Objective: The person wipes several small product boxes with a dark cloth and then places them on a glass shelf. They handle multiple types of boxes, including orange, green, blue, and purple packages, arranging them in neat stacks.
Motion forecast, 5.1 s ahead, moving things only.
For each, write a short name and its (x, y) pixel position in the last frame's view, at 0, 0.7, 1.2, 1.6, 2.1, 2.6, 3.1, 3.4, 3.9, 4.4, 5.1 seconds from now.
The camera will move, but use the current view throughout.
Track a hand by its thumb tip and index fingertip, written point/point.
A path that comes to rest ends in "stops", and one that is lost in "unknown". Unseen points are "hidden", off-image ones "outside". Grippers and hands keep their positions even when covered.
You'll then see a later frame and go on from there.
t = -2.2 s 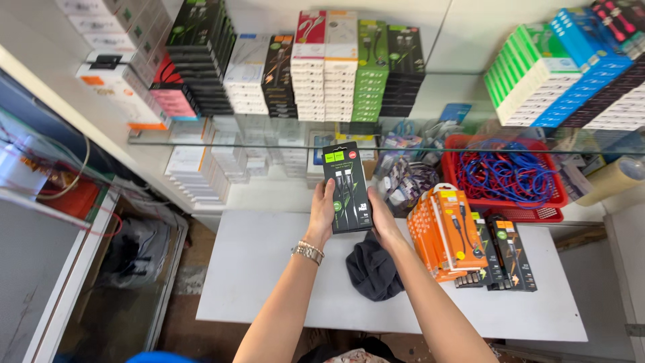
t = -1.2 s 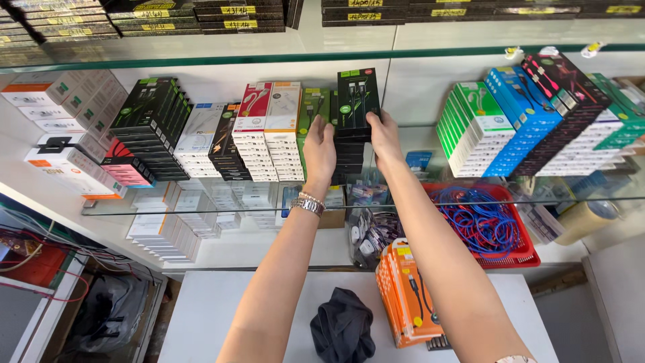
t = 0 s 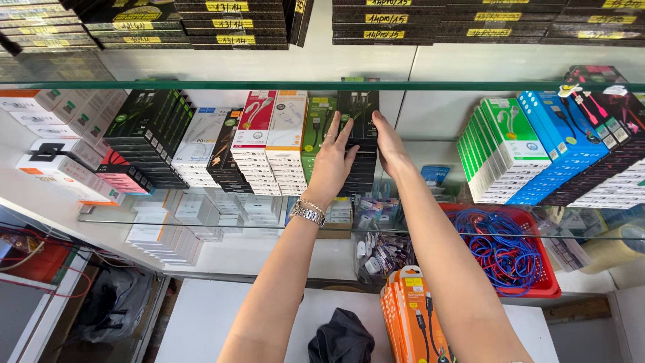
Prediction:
black cable box: (358, 111) (355, 109) (361, 134) stops
dark gray cloth: (341, 339) (341, 339) (341, 339) (341, 339) (341, 339) (341, 339) (347, 338) (316, 284) (334, 280) (335, 269) (372, 311)
orange cable box: (423, 321) (423, 321) (423, 321) (423, 321) (413, 324) (359, 320) (304, 336) (319, 341) (320, 340) (317, 326) (310, 318)
left hand: (358, 148)/(351, 119) (337, 152)/(326, 121) (341, 213)/(348, 205) (368, 275)/(373, 270) (391, 304)/(397, 297) (348, 294)/(357, 289) (280, 308)/(306, 304) (298, 299)/(320, 289) (331, 319)/(328, 289) (307, 296)/(316, 283) (294, 290)/(293, 286)
right hand: (375, 112)/(372, 110) (381, 117)/(374, 114) (380, 175)/(390, 161) (372, 252)/(379, 239) (398, 324)/(438, 297) (363, 315)/(378, 287) (345, 342)/(348, 324) (323, 333)/(311, 304) (343, 312)/(337, 292) (327, 303)/(333, 276) (371, 319)/(380, 301)

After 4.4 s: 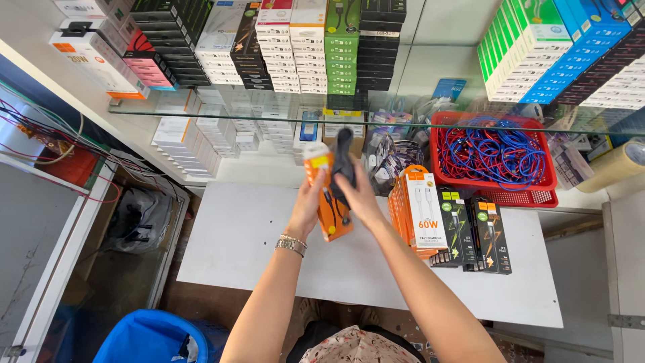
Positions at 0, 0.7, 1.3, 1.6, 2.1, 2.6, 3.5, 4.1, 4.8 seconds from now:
dark gray cloth: (345, 161) (376, 200) (373, 220) (366, 210) (353, 217) (340, 168) (354, 164) (377, 180) (380, 212)
orange cable box: (329, 194) (320, 206) (333, 242) (339, 244) stops
white and orange 60W cable box: (424, 210) (424, 210) (424, 210) (435, 211) (406, 187) (338, 181) (338, 193) (332, 183) (327, 235)
left hand: (320, 172)/(328, 165) (305, 184)/(303, 182) (328, 203)/(301, 190) (437, 199)/(415, 166) (421, 187)/(370, 161) (323, 171)/(339, 164) (341, 198)/(345, 178) (325, 184)/(326, 176) (326, 213)/(304, 204)
right hand: (338, 178)/(344, 158) (377, 195)/(386, 182) (378, 229)/(384, 213) (376, 233)/(385, 210) (368, 237)/(375, 219) (342, 193)/(347, 168) (346, 170)/(361, 151) (377, 170)/(392, 160) (379, 200)/(392, 187)

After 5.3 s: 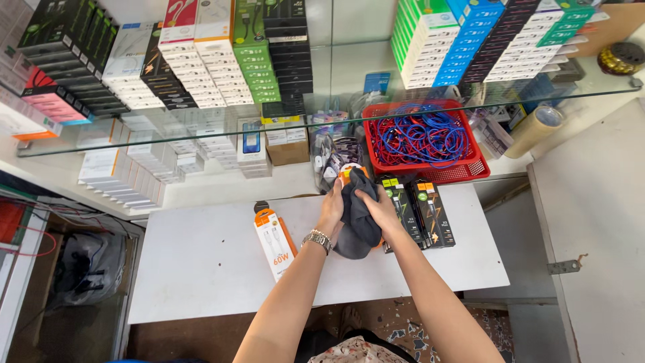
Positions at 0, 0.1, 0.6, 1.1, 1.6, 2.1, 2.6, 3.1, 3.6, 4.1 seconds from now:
dark gray cloth: (358, 217) (357, 215) (343, 187) (290, 177) (315, 205) (317, 211) (333, 211) (378, 225) (358, 183) (302, 185)
orange cable box: (352, 187) (351, 185) (297, 183) (271, 188) (235, 183) (276, 239) stops
white and orange 60W cable box: hidden hidden (351, 210) (351, 210) (351, 210) (351, 210) (351, 210) (356, 196) (327, 199) (271, 203)
left hand: (337, 179)/(345, 184) (337, 178)/(348, 182) (300, 184)/(296, 182) (279, 205)/(277, 198) (227, 182)/(231, 173) (268, 224)/(260, 216) (303, 198)/(293, 190) (353, 209)/(348, 199) (327, 206)/(320, 190) (286, 222)/(282, 200)
right hand: (357, 190)/(362, 187) (353, 193)/(359, 188) (344, 178)/(350, 167) (283, 175)/(294, 156) (307, 196)/(318, 180) (310, 203)/(323, 189) (334, 194)/(341, 185) (380, 194)/(385, 195) (361, 171)/(368, 162) (294, 182)/(304, 165)

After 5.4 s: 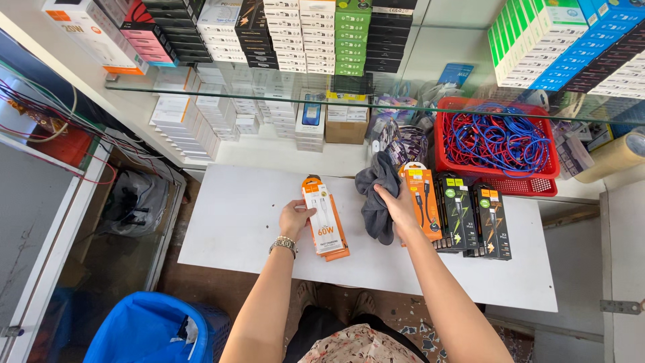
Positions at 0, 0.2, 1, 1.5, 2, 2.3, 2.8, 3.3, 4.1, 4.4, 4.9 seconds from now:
dark gray cloth: (377, 198) (377, 199) (426, 213) (389, 161) (359, 155) (358, 173) (382, 185) (400, 199) (404, 194) (386, 164) (366, 153)
orange cable box: (422, 202) (422, 202) (426, 179) (377, 182) (346, 166) (327, 162) (325, 213) stops
white and orange 60W cable box: hidden hidden hidden (429, 205) (429, 205) (429, 205) (429, 205) (429, 205) (385, 165) (369, 174) (349, 188)
left hand: (315, 210)/(307, 203) (319, 210)/(299, 194) (406, 192)/(404, 188) (362, 188)/(367, 173) (343, 182)/(338, 175) (320, 167)/(322, 157) (315, 196)/(306, 178) (352, 189)/(348, 179) (370, 171)/(371, 169) (350, 188)/(346, 175) (347, 188)/(345, 179)
right hand: (376, 186)/(386, 176) (377, 187)/(389, 175) (430, 193)/(438, 192) (388, 166)/(405, 146) (354, 158)/(369, 136) (354, 172)/(370, 150) (378, 176)/(390, 165) (409, 177)/(414, 170) (407, 183)/(408, 171) (385, 165)/(396, 144) (364, 153)/(369, 135)

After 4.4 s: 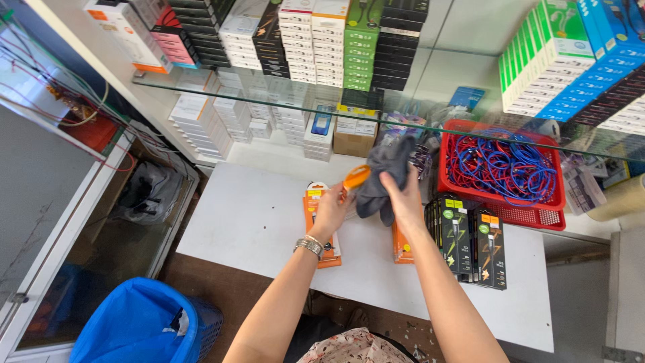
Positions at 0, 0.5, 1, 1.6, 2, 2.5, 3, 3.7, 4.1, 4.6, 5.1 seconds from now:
dark gray cloth: (383, 177) (365, 164) (364, 199) (370, 210) (392, 216) (418, 246) (421, 188) (388, 171) (383, 183) (385, 204) (417, 223)
white and orange 60W cable box: (362, 184) (341, 194) (309, 177) (321, 218) (323, 218) (323, 218) (323, 218) (323, 218) (323, 218) hidden hidden
orange cable box: (406, 237) (406, 237) (406, 237) (406, 237) (406, 237) (412, 211) (402, 194) (374, 188) (359, 178) (326, 215) (331, 219)
left hand: (348, 197)/(346, 185) (344, 196)/(343, 187) (299, 174)/(290, 164) (312, 201)/(304, 183) (353, 194)/(351, 181) (394, 217)/(403, 220) (381, 205)/(381, 189) (366, 203)/(362, 189) (353, 181)/(353, 168) (318, 199)/(311, 187) (379, 206)/(375, 190)
right hand: (381, 177)/(396, 159) (363, 164)/(370, 148) (357, 195)/(368, 176) (365, 202)/(379, 189) (395, 200)/(405, 193) (419, 228)/(422, 222) (417, 185)/(435, 170) (378, 175)/(401, 154) (373, 188)/(384, 167) (380, 196)/(392, 184) (415, 202)/(431, 199)

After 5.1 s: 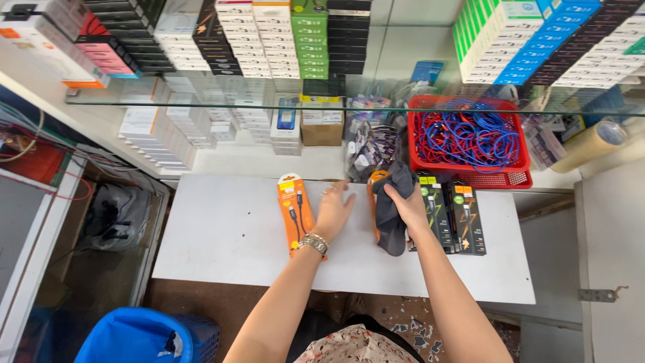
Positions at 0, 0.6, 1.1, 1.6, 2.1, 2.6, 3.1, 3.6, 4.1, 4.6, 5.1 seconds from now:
dark gray cloth: (392, 207) (398, 223) (391, 168) (379, 162) (356, 197) (352, 204) (379, 221) (395, 233) (402, 182) (369, 170) (374, 167)
white and orange 60W cable box: (376, 202) (386, 195) (371, 196) (356, 199) (308, 174) (295, 213) stops
orange cable box: hidden hidden (390, 221) (390, 221) (390, 221) (390, 221) (390, 221) (385, 199) (369, 176) (345, 188) (339, 189)
left hand: (352, 196)/(346, 181) (378, 209)/(373, 205) (369, 204)/(366, 185) (357, 194)/(352, 180) (295, 163)/(298, 152) (292, 197)/(277, 190) (344, 191)/(339, 179) (369, 205)/(374, 209) (361, 189)/(355, 177) (348, 204)/(350, 188) (345, 185)/(347, 173)
right hand: (386, 187)/(402, 181) (386, 215)/(409, 198) (388, 164)/(404, 148) (375, 160)/(386, 144) (350, 198)/(357, 178) (344, 194)/(354, 182) (368, 202)/(381, 190) (384, 219)/(392, 209) (399, 174)/(408, 163) (360, 171)/(376, 151) (369, 167)/(375, 154)

